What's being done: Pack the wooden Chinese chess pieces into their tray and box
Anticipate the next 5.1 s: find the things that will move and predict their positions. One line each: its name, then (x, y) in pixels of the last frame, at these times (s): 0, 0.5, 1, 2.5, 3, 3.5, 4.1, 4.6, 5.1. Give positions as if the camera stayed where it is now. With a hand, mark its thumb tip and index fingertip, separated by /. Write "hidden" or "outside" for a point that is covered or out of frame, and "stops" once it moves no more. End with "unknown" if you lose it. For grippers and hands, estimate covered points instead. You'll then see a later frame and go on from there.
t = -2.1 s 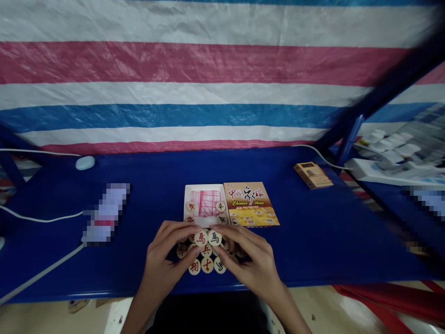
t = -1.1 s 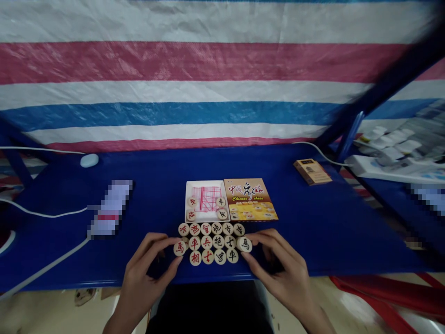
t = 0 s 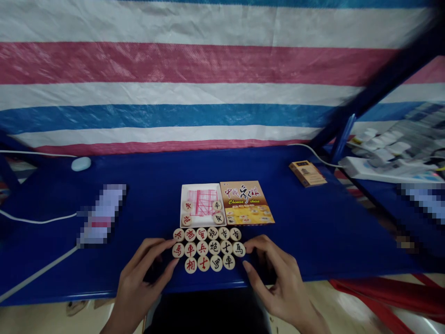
wooden red chariot chess piece: (187, 205) (187, 205) (192, 200) (200, 234) (200, 234) (199, 232) (198, 230) (196, 258) (204, 267)
wooden black soldier chess piece: (217, 205) (217, 205) (212, 202) (214, 234) (214, 234) (212, 233) (211, 232) (224, 259) (218, 264)
left hand: (170, 258)/(175, 242) (181, 217)/(183, 211) (193, 203)/(193, 198) (196, 243)/(200, 227) (196, 241)/(198, 226) (196, 239)/(198, 226) (195, 238)/(197, 225) (190, 262)/(194, 250) (196, 273)/(204, 261)
right hand: (250, 267)/(249, 254) (229, 220)/(222, 213) (212, 205)/(212, 199) (213, 245)/(214, 229) (213, 245)/(215, 229) (213, 242)/(212, 226) (212, 242)/(213, 226) (226, 267)/(226, 251) (227, 278)/(218, 259)

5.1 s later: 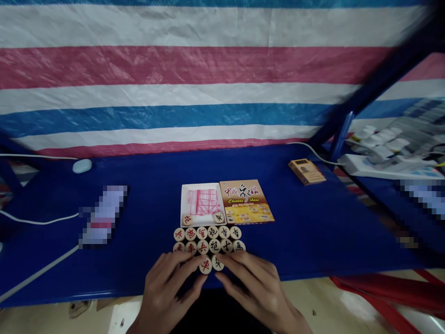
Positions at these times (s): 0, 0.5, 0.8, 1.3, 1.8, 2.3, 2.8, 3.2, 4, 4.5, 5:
wooden red cannon chess piece: (186, 220) (186, 220) (186, 220) (188, 216) (190, 212) (183, 203) (166, 219) (183, 232) (181, 224) (191, 229) (197, 235)
wooden black soldier chess piece: (218, 218) (218, 218) (218, 218) (218, 214) (217, 211) (223, 203) (239, 215) (241, 217) (243, 209) (219, 224) (210, 236)
left hand: (197, 272)/(204, 260) (188, 258)/(194, 247) (186, 217)/(186, 210) (190, 213)/(188, 209) (193, 215)/(189, 208) (182, 209)/(183, 199) (166, 222)/(169, 212) (187, 233)/(187, 223) (185, 229)/(184, 215) (190, 235)/(194, 219) (198, 243)/(198, 228)
right hand: (227, 276)/(219, 257) (234, 257)/(225, 246) (223, 216)/(219, 215) (216, 212)/(218, 211) (216, 215)/(218, 207) (225, 208)/(224, 200) (240, 222)/(236, 209) (241, 223)/(240, 206) (242, 213)/(236, 198) (222, 234)/(219, 215) (213, 246)/(212, 228)

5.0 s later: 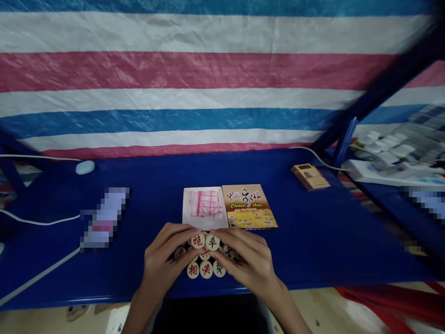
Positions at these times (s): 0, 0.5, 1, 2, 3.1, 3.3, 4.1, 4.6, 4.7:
wooden red cannon chess piece: (198, 240) (199, 238) (200, 238) (191, 271) stops
wooden black soldier chess piece: (212, 241) (213, 236) (213, 237) (235, 272) (232, 268) stops
left hand: (200, 248)/(199, 233) (197, 245)/(202, 229) (198, 244)/(201, 231) (180, 280)/(193, 266) (185, 210)/(191, 208) (191, 189)/(194, 190) stops
right hand: (215, 252)/(213, 233) (216, 247)/(213, 228) (217, 248)/(212, 229) (242, 281)/(233, 263) (231, 216)/(224, 209) (215, 200)/(211, 195) (213, 201)/(214, 198) stops

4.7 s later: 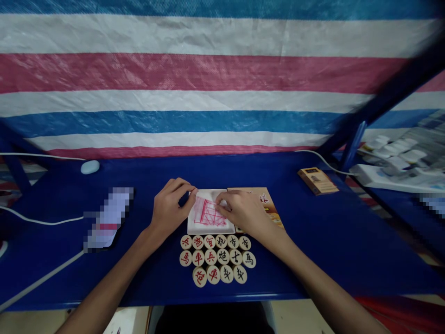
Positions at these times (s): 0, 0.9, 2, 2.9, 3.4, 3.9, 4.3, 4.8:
folded red-lined chessboard sheet: (211, 212) (209, 208) (211, 211) (211, 204) (211, 206) (213, 199) (212, 210) (213, 206)
left hand: (195, 191)/(197, 192) (197, 201)/(188, 213) (196, 204)/(190, 217) (193, 201)/(197, 194) (196, 203)/(192, 208) (192, 200)/(200, 202) (197, 199)/(200, 189) (199, 204)/(192, 216)
right hand: (219, 204)/(218, 203) (225, 208)/(230, 213) (226, 206)/(233, 216) (228, 204)/(228, 180) (226, 207)/(229, 208) (230, 204)/(229, 210) (230, 216)/(231, 220) (230, 204)/(229, 189)

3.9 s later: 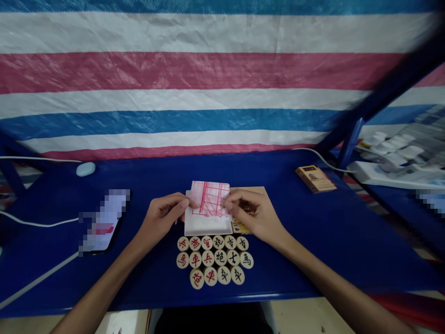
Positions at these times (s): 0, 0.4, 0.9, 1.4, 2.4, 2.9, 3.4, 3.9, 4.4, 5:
folded red-lined chessboard sheet: (209, 199) (209, 210) (209, 207) (208, 211) (206, 214) (206, 208) stops
left hand: (188, 200)/(196, 203) (193, 200)/(197, 190) (195, 205)/(188, 217) (193, 201)/(188, 211) (193, 202)/(189, 210) (186, 198)/(186, 196) (183, 196)/(182, 188) (187, 200)/(188, 191) (177, 196)/(176, 189) (175, 270)/(174, 255)
right hand: (227, 205)/(226, 210) (226, 216)/(228, 220) (227, 205)/(226, 189) (224, 205)/(219, 197) (223, 206)/(220, 197) (224, 205)/(218, 195) (237, 189)/(230, 183) (236, 192)/(227, 185) (249, 191)/(243, 183) (256, 276)/(254, 256)

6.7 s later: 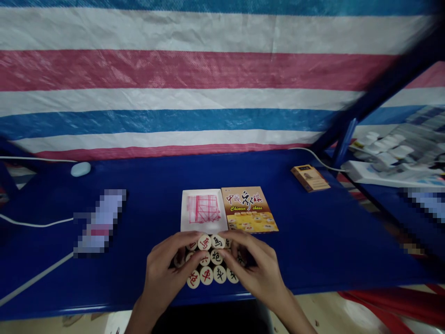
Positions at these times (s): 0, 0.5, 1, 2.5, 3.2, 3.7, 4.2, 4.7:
wooden red horse chess piece: (204, 242) (204, 244) (188, 223) (187, 227) stops
wooden black horse chess piece: (218, 241) (219, 247) (220, 221) (221, 226) (221, 226) hidden hidden hidden
wooden red soldier chess piece: (179, 243) (179, 243) (179, 243) (180, 243) (187, 234) (200, 233) (199, 232) (196, 222)
wooden black soldier chess piece: (238, 242) (238, 242) (238, 242) (238, 242) (229, 233) (213, 228) (212, 235) (213, 222)
left hand: (201, 253)/(199, 240) (203, 253)/(202, 237) (187, 227)/(186, 217) (175, 250)/(174, 238) (183, 240)/(182, 227) (195, 237)/(197, 226) (197, 237)/(196, 227) (193, 228)/(194, 217)
right hand: (225, 252)/(221, 237) (221, 257)/(219, 239) (225, 228)/(221, 214) (244, 252)/(241, 236) (235, 241)/(234, 228) (218, 238)/(213, 223) (216, 245)/(213, 231) (217, 228)/(214, 215)

